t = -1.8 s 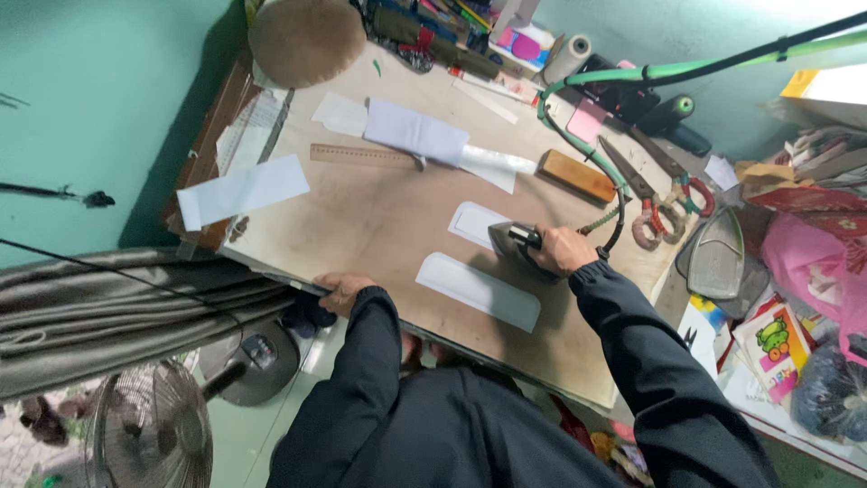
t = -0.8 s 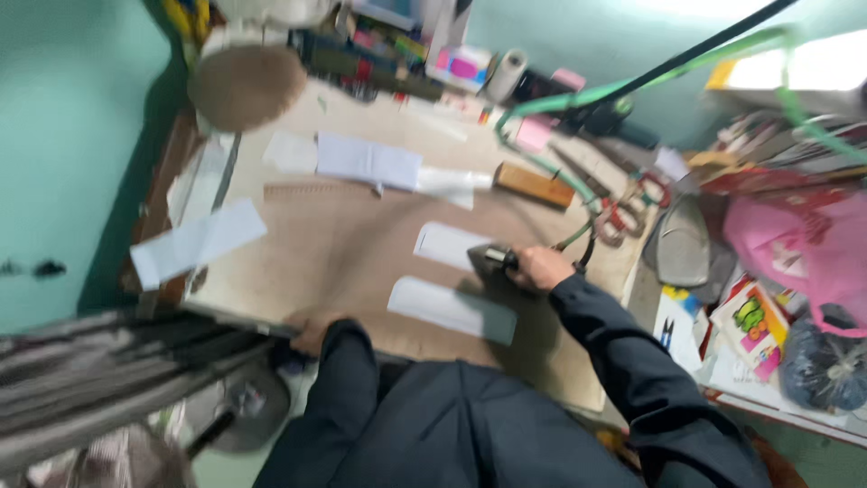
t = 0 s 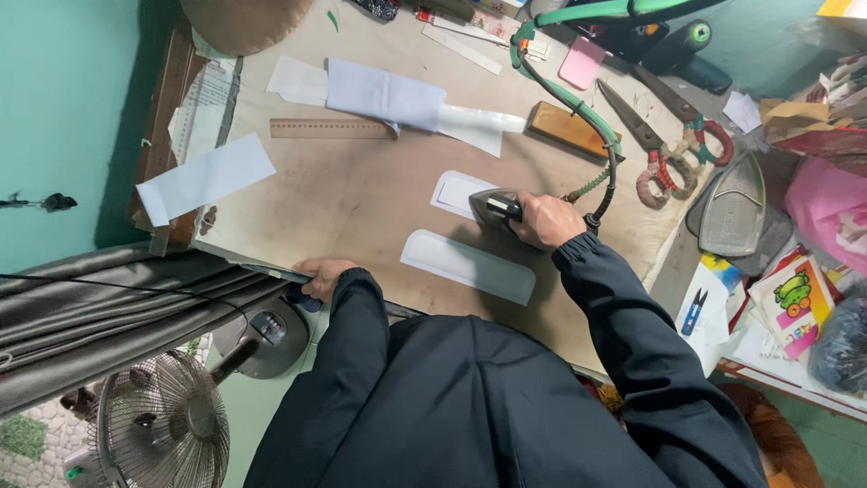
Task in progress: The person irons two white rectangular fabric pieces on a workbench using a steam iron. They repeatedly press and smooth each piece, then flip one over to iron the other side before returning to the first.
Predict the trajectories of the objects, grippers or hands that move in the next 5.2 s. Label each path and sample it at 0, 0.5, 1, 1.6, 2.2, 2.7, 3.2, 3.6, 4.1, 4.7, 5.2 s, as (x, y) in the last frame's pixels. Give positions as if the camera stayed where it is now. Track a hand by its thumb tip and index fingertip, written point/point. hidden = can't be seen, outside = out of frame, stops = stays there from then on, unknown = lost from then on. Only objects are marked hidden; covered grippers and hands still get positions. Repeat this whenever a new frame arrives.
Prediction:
steam iron with black handle: (505, 214) (514, 220) (519, 220) (495, 211) (538, 230) (508, 220) (497, 215) (518, 223) (529, 228) (485, 212) (466, 204)
left hand: (310, 270)/(309, 281) (302, 277)/(301, 281) (302, 265)/(311, 282) (301, 272)/(306, 288) (297, 266)/(302, 295) (304, 266)/(305, 283) (307, 282)/(295, 288) (309, 276)/(296, 284) (302, 285)/(293, 291) (303, 278)/(298, 279) (295, 282)/(305, 284)
right hand: (513, 222)/(525, 213) (524, 231)/(537, 221) (534, 231)/(542, 217) (507, 221)/(519, 207) (552, 243)/(562, 229) (519, 233)/(529, 219) (509, 226)/(518, 213) (529, 236)/(541, 222) (541, 239)/(553, 227) (496, 222)/(507, 211) (475, 214)/(486, 201)

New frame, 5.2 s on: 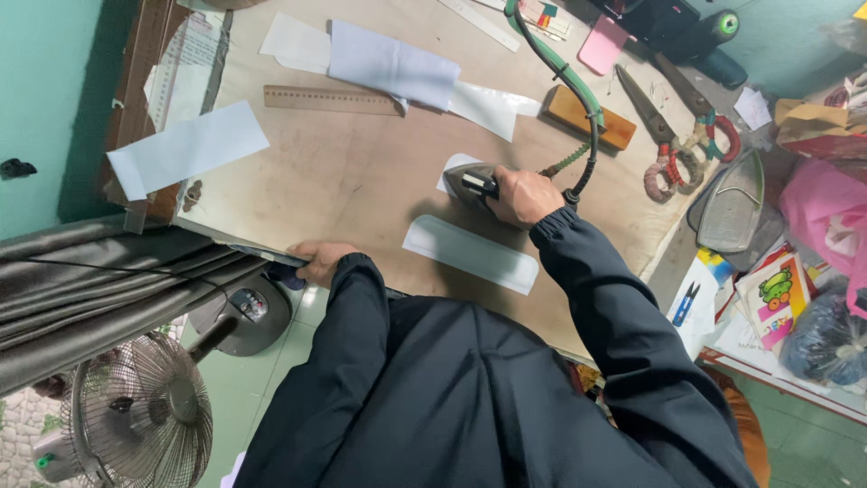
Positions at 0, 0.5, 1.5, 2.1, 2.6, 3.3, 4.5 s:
steam iron with black handle: (480, 190) (471, 186) (476, 187) (450, 177) (478, 191) (467, 185) (426, 169)
left hand: (293, 265)/(301, 266) (299, 255)/(294, 262) (293, 263)/(299, 259) (301, 244)/(312, 261) (299, 246)/(304, 264) (301, 248)/(305, 264) (291, 249)/(300, 269)
right hand: (489, 201)/(501, 187) (479, 197)/(492, 183) (486, 200)/(497, 188) (460, 182)/(469, 168) (489, 201)/(498, 189) (477, 195)/(486, 182) (423, 179)/(436, 163)

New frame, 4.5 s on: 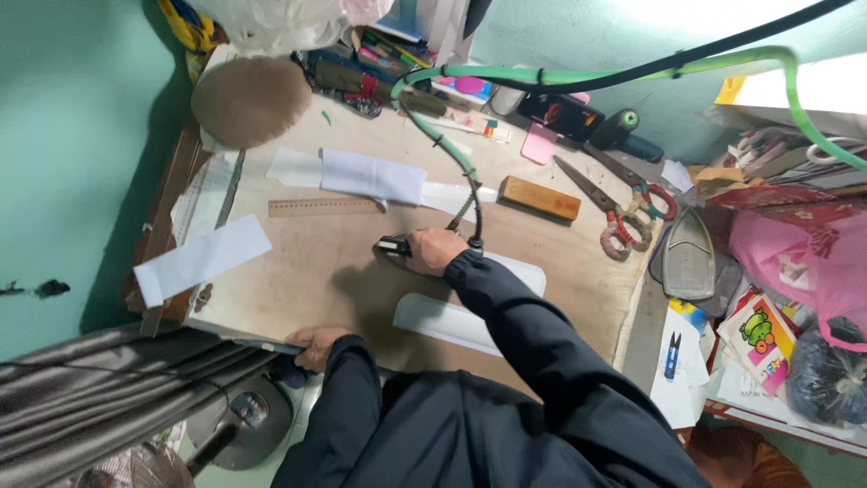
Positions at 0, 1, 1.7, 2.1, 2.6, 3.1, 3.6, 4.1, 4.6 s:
steam iron with black handle: (409, 253) (403, 247) (402, 251) (414, 256) (447, 264) (493, 274) (531, 283) (513, 281) (484, 270)
left hand: (292, 338)/(301, 358) (289, 361)/(295, 362) (296, 335)/(306, 350) (300, 336)/(310, 346) (289, 341)/(304, 352) stops
right hand: (407, 262)/(418, 247) (403, 251)/(416, 237) (403, 253)/(412, 238) (416, 258)/(425, 246) (453, 270)/(459, 258) (500, 279)/(511, 272) (543, 290)/(548, 280) (526, 288)/(532, 280) (492, 279)/(502, 268)

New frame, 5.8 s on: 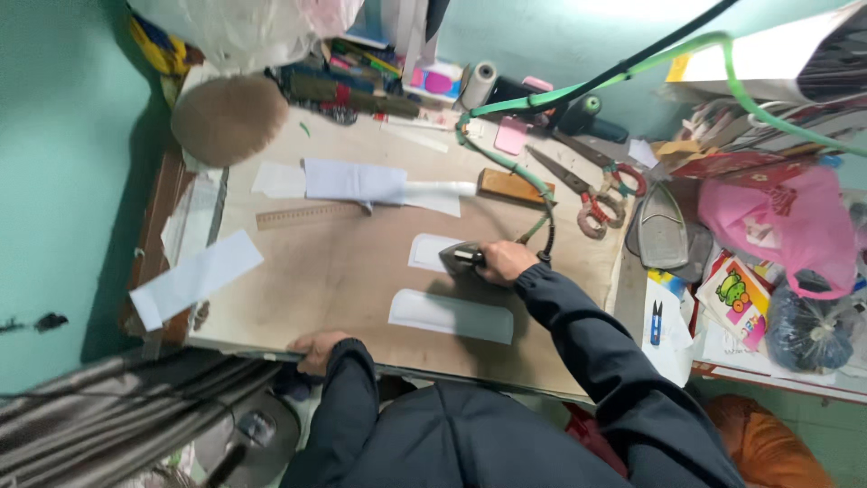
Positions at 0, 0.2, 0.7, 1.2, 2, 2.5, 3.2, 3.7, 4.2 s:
steam iron with black handle: (470, 262) (451, 255) (469, 261) (489, 262) (451, 260) (429, 260) (410, 257) (401, 258) (389, 257)
left hand: (298, 347)/(311, 360) (293, 348)/(306, 362) (296, 347)/(307, 353) (292, 347)/(303, 356) (296, 340)/(307, 356) (296, 344)/(307, 359) (284, 368)/(297, 362) (297, 345)/(298, 367) (290, 345)/(306, 356)
right hand: (476, 271)/(484, 258) (455, 264)/(465, 251) (487, 271)/(491, 264) (498, 272)/(508, 261) (458, 267)/(468, 253) (436, 264)/(447, 250) (414, 261)/(422, 245) (405, 262)/(413, 244) (391, 260)/(397, 241)

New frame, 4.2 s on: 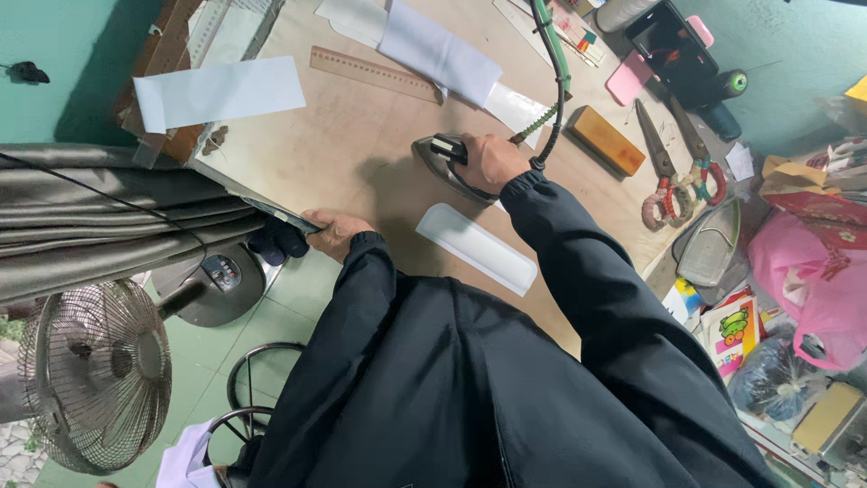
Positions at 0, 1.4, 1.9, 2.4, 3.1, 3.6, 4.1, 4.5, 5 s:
steam iron with black handle: (450, 163) (441, 148) (441, 154) (454, 154) (457, 157) (458, 160) (468, 162) (493, 186) (498, 189)
right hand: (453, 168)/(464, 149) (440, 154)/(454, 139) (446, 160)/(458, 152) (458, 155)/(469, 141) (461, 159)/(470, 150) (463, 161)/(470, 155) (480, 164)/(475, 167) (493, 193)/(503, 189) (499, 193)/(511, 187)

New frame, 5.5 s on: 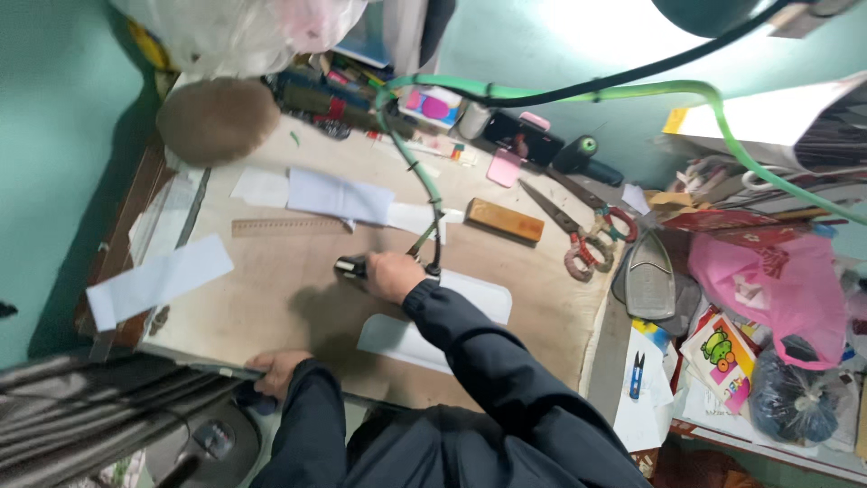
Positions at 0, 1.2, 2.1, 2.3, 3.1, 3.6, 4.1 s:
steam iron with black handle: (366, 274) (490, 309) (414, 282) (391, 275) (411, 287) (495, 303) (448, 295)
right hand: (371, 276)/(377, 271) (498, 318)/(504, 308) (418, 290)/(430, 281) (393, 281)/(404, 276) (413, 295)/(422, 283) (501, 310)/(511, 302) (451, 302)/(465, 293)

